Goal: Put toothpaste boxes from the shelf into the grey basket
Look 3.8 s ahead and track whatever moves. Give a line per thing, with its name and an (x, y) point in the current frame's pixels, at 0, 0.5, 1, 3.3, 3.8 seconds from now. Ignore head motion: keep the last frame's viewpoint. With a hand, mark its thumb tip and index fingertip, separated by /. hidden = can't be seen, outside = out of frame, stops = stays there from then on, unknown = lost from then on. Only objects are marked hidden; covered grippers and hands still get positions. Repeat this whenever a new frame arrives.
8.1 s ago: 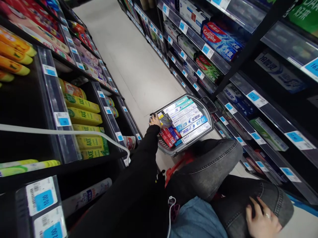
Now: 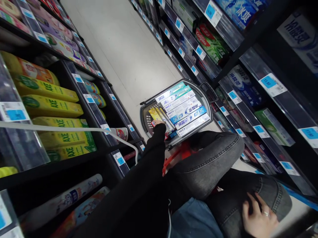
right hand: (248, 200)/(251, 192) (247, 200)/(250, 192) (244, 192)/(243, 185) outside unknown

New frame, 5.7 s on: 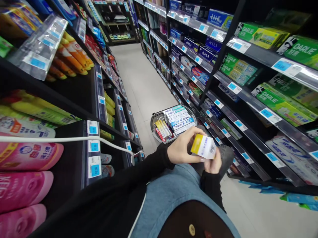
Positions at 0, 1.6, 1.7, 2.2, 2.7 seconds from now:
yellow and white toothpaste box: (203, 146) hidden hidden (163, 122) (163, 122)
right hand: (217, 149)/(209, 144) (213, 157)/(214, 154) (220, 148)/(222, 147) unknown

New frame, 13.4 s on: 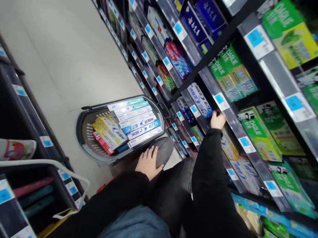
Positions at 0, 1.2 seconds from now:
blue and white toothpaste box: (201, 101) (209, 105)
right hand: (212, 114)/(217, 112) (225, 154)/(229, 151)

